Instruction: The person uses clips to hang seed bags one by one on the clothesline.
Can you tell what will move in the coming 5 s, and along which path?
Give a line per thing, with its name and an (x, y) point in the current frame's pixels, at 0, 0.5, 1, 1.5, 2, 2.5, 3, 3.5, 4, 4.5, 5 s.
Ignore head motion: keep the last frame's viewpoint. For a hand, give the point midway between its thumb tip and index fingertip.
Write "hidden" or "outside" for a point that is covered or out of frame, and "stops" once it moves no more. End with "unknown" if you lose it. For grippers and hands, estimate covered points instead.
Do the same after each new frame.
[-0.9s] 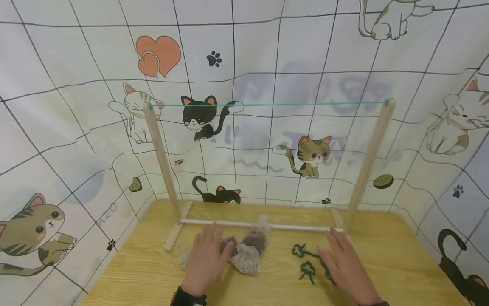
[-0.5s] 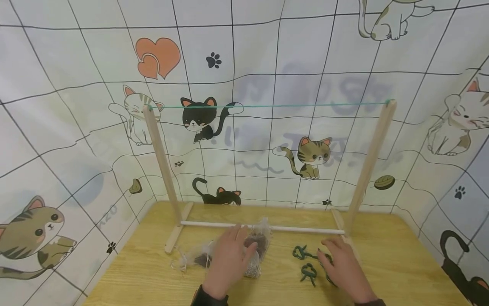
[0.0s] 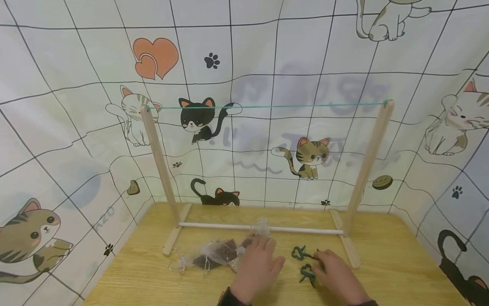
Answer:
green plastic clip: (307, 274) (307, 274) (309, 273) (301, 255) (289, 256) (285, 257) (292, 258) (302, 250) (303, 249) (304, 250) (312, 238)
mesh bag of pale seeds: (235, 263) (235, 263) (235, 263) (235, 263) (235, 263) (235, 263) (235, 263) (250, 265) (250, 262) (256, 267) (253, 261)
left hand: (282, 250) (296, 267) (290, 261) (281, 250) (288, 256) (289, 263) (290, 264) (252, 250) (245, 254) (253, 262) (255, 245)
right hand: (315, 263) (310, 274) (314, 278) (308, 259) (298, 257) (297, 252) (299, 252) (305, 250) (307, 247) (309, 246) (320, 234)

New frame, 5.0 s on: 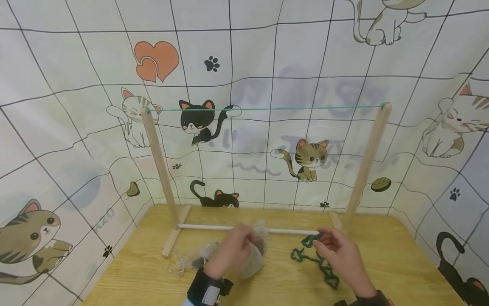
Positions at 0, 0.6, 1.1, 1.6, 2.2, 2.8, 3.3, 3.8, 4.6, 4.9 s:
green plastic clip: (311, 240) (339, 180) (369, 115) (364, 104) (360, 102) (355, 114) (353, 123) (349, 123) stops
mesh bag of pale seeds: (251, 261) (288, 222) (329, 171) (342, 146) (338, 145) (341, 140) (346, 148) (341, 153) stops
left hand: (254, 247) (295, 199) (333, 151) (345, 121) (344, 118) (350, 112) (336, 129) (293, 146) (250, 188) (244, 211)
right hand: (318, 236) (349, 179) (381, 113) (378, 97) (377, 88) (363, 107) (360, 111) (357, 112) (348, 190) (334, 219)

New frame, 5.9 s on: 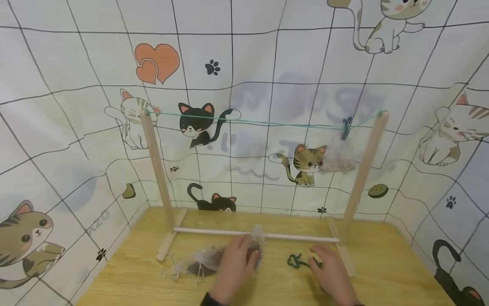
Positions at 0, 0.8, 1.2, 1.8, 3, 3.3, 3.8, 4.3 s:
green plastic clip: (296, 261) (297, 267) (296, 268) (283, 255) (286, 258) stops
mesh bag of brown seeds: (257, 245) (257, 245) (257, 245) (257, 245) (257, 245) (255, 253) (256, 255) (252, 257)
left hand: (258, 245) (274, 257) (272, 256) (274, 250) (267, 252) (256, 237) (260, 233) (257, 237)
right hand: (312, 255) (307, 277) (306, 273) (294, 259) (290, 255) (293, 255) stops

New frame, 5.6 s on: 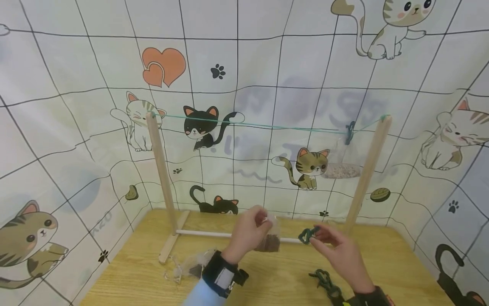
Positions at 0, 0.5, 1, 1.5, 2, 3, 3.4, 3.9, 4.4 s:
green plastic clip: (309, 235) (329, 149) (321, 125) (313, 133) (310, 135) (312, 144) stops
mesh bag of brown seeds: (268, 237) (292, 193) (299, 165) (301, 160) (301, 162) (307, 173) stops
left hand: (274, 221) (300, 172) (305, 141) (310, 133) (309, 135) (272, 168) (244, 186) (230, 219) (236, 245)
right hand: (315, 232) (338, 148) (333, 121) (323, 125) (319, 128) (322, 138) (339, 173) (327, 231) (316, 252)

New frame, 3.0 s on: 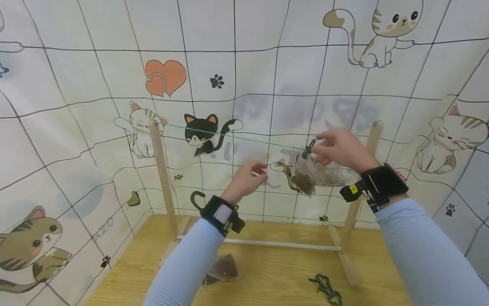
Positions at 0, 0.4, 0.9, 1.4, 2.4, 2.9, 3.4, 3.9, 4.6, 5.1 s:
green plastic clip: (321, 281) (321, 281) (321, 281) (321, 281) (321, 281) (319, 279) (314, 278) (308, 282) (297, 271) (285, 267)
left hand: (270, 172) (243, 190) (230, 223) (236, 248) (262, 262) (283, 266) (282, 268) (280, 267) (278, 270) (284, 277)
right hand: (317, 143) (334, 177) (324, 233) (314, 255) (318, 265) (320, 283) (319, 284) (317, 282) (304, 270) (288, 271)

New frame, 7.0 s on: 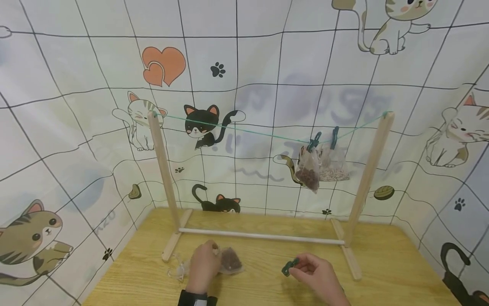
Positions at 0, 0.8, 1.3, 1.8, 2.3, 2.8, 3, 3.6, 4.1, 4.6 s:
green plastic clip: (290, 267) (296, 261) (301, 216) (294, 141) (284, 134) (277, 137) (274, 140) stops
mesh bag of brown seeds: (229, 260) (244, 257) (255, 232) (269, 184) (269, 166) (269, 163) (269, 165) (271, 171) stops
left hand: (221, 253) (244, 242) (258, 212) (270, 157) (270, 142) (273, 137) (272, 137) (267, 145) (243, 170) (225, 207)
right hand: (294, 266) (301, 259) (307, 215) (299, 141) (291, 128) (284, 131) (282, 132) (280, 139) (313, 141) (332, 204)

